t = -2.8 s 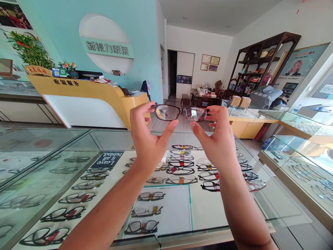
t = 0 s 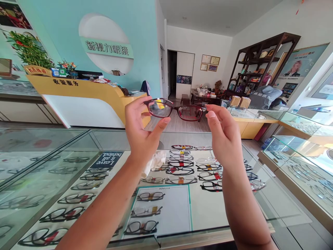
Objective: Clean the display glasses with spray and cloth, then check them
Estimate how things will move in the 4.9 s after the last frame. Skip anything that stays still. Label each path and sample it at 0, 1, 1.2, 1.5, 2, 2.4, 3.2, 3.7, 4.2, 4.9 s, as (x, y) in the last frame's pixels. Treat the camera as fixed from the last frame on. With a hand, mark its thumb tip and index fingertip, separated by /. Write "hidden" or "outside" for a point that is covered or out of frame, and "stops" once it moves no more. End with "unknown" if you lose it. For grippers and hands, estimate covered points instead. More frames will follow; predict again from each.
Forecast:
dark red-framed eyeglasses: (176, 110) (178, 113) (179, 114) (181, 115) (182, 115) (186, 123) (184, 131) (184, 119) (185, 127) (210, 149)
left hand: (174, 124)/(149, 98) (173, 124)/(157, 99) (174, 125)/(159, 100) (175, 123)/(163, 103) (176, 123)/(162, 102) (183, 131)/(173, 104) (181, 139)/(175, 114) (187, 126)/(184, 131) (183, 128)/(182, 131) (206, 150)/(206, 151)
right hand: (209, 114)/(204, 109) (207, 115)/(200, 116) (209, 115)/(200, 118) (210, 115)/(198, 119) (210, 117)/(196, 119) (194, 126)/(190, 124) (186, 132)/(187, 137) (190, 127)/(188, 129) (195, 138)/(196, 141) (231, 146)/(234, 147)

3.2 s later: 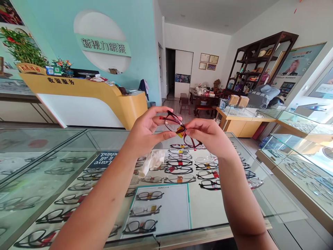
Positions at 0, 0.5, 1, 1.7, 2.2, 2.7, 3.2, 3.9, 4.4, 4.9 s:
dark red-framed eyeglasses: (182, 130) (182, 118) (183, 126) (208, 148) (213, 149) (220, 150) (218, 150) (218, 149) (216, 150) (211, 149)
left hand: (179, 138)/(172, 113) (184, 125)/(182, 130) (181, 127)/(180, 130) (205, 149)/(204, 150) (210, 149)/(209, 150) (222, 147)/(220, 148) (218, 146)/(217, 147) (219, 146)/(217, 145) (215, 148)/(213, 148) (210, 144)/(209, 145)
right hand: (184, 131)/(185, 136) (188, 126)/(186, 128) (193, 137)/(194, 140) (229, 145)/(233, 146) (232, 146)/(233, 148) (224, 147)/(224, 150) (223, 149)/(223, 150) (223, 147)/(223, 149) (220, 148)/(219, 150) (228, 145)/(232, 147)

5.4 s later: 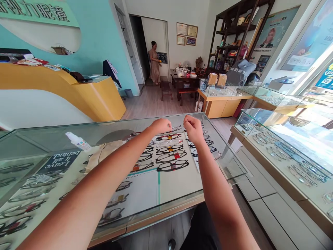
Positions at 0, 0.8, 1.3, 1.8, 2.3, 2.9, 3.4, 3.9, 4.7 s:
dark red-framed eyeglasses: (173, 131) (107, 139) (92, 142) (93, 141) (104, 147) (105, 145) (111, 144) (113, 146) (116, 147)
left hand: (171, 131)/(170, 131) (99, 144)/(108, 143) (84, 147)/(97, 145) (83, 148)/(97, 146) (96, 151)/(106, 150) (97, 149)/(107, 149) (103, 149)/(113, 146) (105, 153)/(114, 152) (106, 153)/(115, 152)
right hand: (185, 124)/(188, 128) (119, 171)/(131, 169) unknown

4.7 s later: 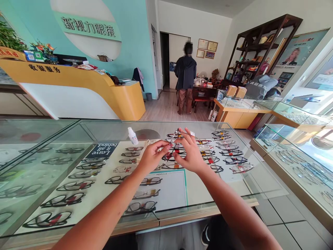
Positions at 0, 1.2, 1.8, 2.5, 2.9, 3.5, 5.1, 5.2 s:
dark red-framed eyeglasses: (174, 142) (150, 127) (174, 142) (175, 142) (182, 139) (182, 139) (171, 145) (171, 145)
small white spray bottle: (133, 136) (133, 136) (133, 136) (133, 136) (133, 136) (134, 133) hidden (159, 146)
left hand: (172, 146)/(172, 146) (150, 132)/(150, 135) (172, 147)/(166, 146) (164, 140)/(160, 140) (131, 131)/(124, 127) (142, 136)/(140, 133) unknown
right hand: (175, 153)/(173, 144) (177, 150)/(175, 147) (169, 153)/(167, 145) (172, 152)/(168, 148) (178, 146)/(174, 147) (180, 144)/(175, 145) (170, 152)/(164, 158) (170, 153)/(164, 159)

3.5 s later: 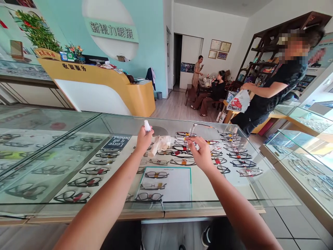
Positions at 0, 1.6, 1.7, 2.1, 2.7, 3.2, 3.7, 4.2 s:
dark red-framed eyeglasses: (191, 137) (181, 141) (181, 141) (189, 136) (189, 137) (189, 136) stops
small white spray bottle: (147, 128) hidden (170, 141) (175, 142) (168, 141) (145, 127) (146, 132) (146, 131)
right hand: (189, 141)/(185, 142) (181, 147)/(174, 153) (180, 148)/(174, 153) (189, 138)/(182, 143) (191, 137)/(184, 142) (192, 138)/(185, 140) stops

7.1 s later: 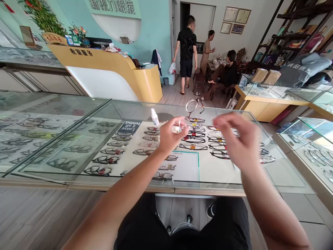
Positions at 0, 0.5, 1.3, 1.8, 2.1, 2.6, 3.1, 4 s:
dark red-framed eyeglasses: (187, 115) (194, 119) (201, 118) (200, 119) (201, 118) (194, 121) (192, 126) (189, 126)
cream cleaning cloth: (176, 129) (176, 129) (172, 129) (173, 129) (171, 129) (176, 118) (187, 117) (187, 121)
left hand: (188, 127)/(185, 119) (194, 133)/(191, 125) (170, 123)/(167, 125) (168, 126)/(166, 126) (164, 119)/(164, 121) (169, 109)/(165, 111) (182, 118)/(178, 118) (186, 122)/(180, 119)
right hand: (216, 122)/(210, 122) (194, 122)/(192, 122) (202, 119)/(200, 121) (201, 120)/(199, 122) (201, 120)/(199, 122) (195, 123)/(193, 127) (191, 126)/(188, 130) (188, 129)/(186, 134)

